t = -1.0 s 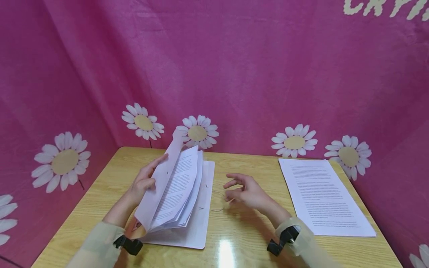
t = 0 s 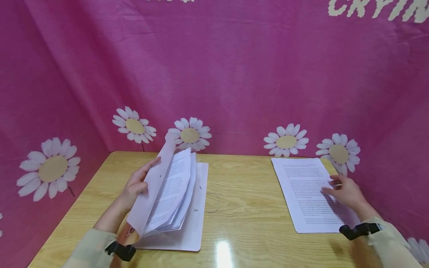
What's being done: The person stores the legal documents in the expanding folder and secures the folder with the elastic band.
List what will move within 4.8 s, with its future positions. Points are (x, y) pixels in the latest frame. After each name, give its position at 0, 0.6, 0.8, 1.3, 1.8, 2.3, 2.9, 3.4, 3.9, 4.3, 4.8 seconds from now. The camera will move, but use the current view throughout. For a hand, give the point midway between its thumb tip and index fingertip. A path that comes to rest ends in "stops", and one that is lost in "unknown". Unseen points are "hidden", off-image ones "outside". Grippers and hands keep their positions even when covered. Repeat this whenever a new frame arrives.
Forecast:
stack of printed white documents: (310, 193) (310, 194) (308, 195) (307, 196) (299, 199) (295, 197) (270, 186) (242, 187) (227, 188) (221, 186) (218, 189)
right hand: (325, 182) (328, 191) (327, 191) (324, 191) (322, 188) (318, 183) (297, 168) (269, 165) (252, 166) (247, 163) (245, 167)

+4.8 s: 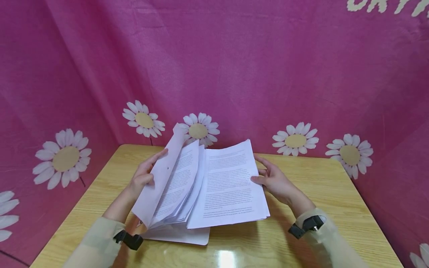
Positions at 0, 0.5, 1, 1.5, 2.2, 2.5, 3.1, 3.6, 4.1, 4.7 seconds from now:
stack of printed white documents: (227, 186) (224, 188) (227, 190) (220, 187) (220, 187) (217, 188) (213, 190) stops
right hand: (253, 165) (249, 167) (251, 167) (244, 167) (245, 169) (238, 169) (229, 170) (225, 171) (222, 172) (224, 177)

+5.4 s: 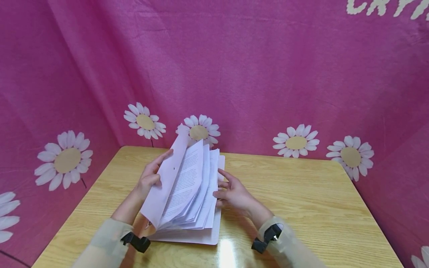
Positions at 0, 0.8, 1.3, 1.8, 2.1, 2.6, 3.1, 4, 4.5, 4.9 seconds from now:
peach cartoon expanding folder: (174, 194) (174, 194) (177, 196) (183, 199) (185, 200) (184, 192) (187, 195) (190, 201) stops
left hand: (171, 164) (172, 164) (177, 167) (184, 171) (191, 174) (210, 183) (219, 190) (193, 194) unknown
right hand: (218, 179) (213, 180) (229, 182) (245, 185) (247, 186) (251, 187) (250, 188) (241, 193) (240, 199) (240, 197)

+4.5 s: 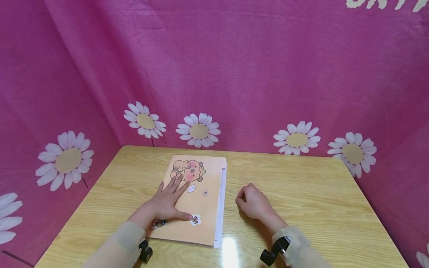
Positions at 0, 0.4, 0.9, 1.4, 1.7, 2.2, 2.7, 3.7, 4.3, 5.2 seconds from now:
thin elastic band loop: (233, 200) (232, 199) (230, 198) (228, 188) (223, 184) (214, 189) (208, 190) stops
right hand: (240, 197) (241, 195) (237, 190) (230, 182) (226, 179) (215, 186) (210, 187) (205, 191) stops

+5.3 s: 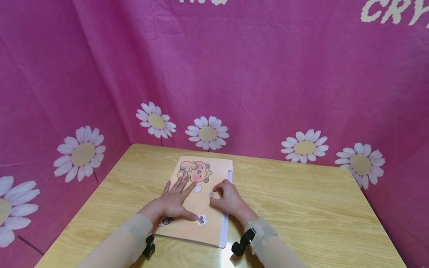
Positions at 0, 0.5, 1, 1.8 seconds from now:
right hand: (215, 193) (217, 194) (221, 194) (226, 193)

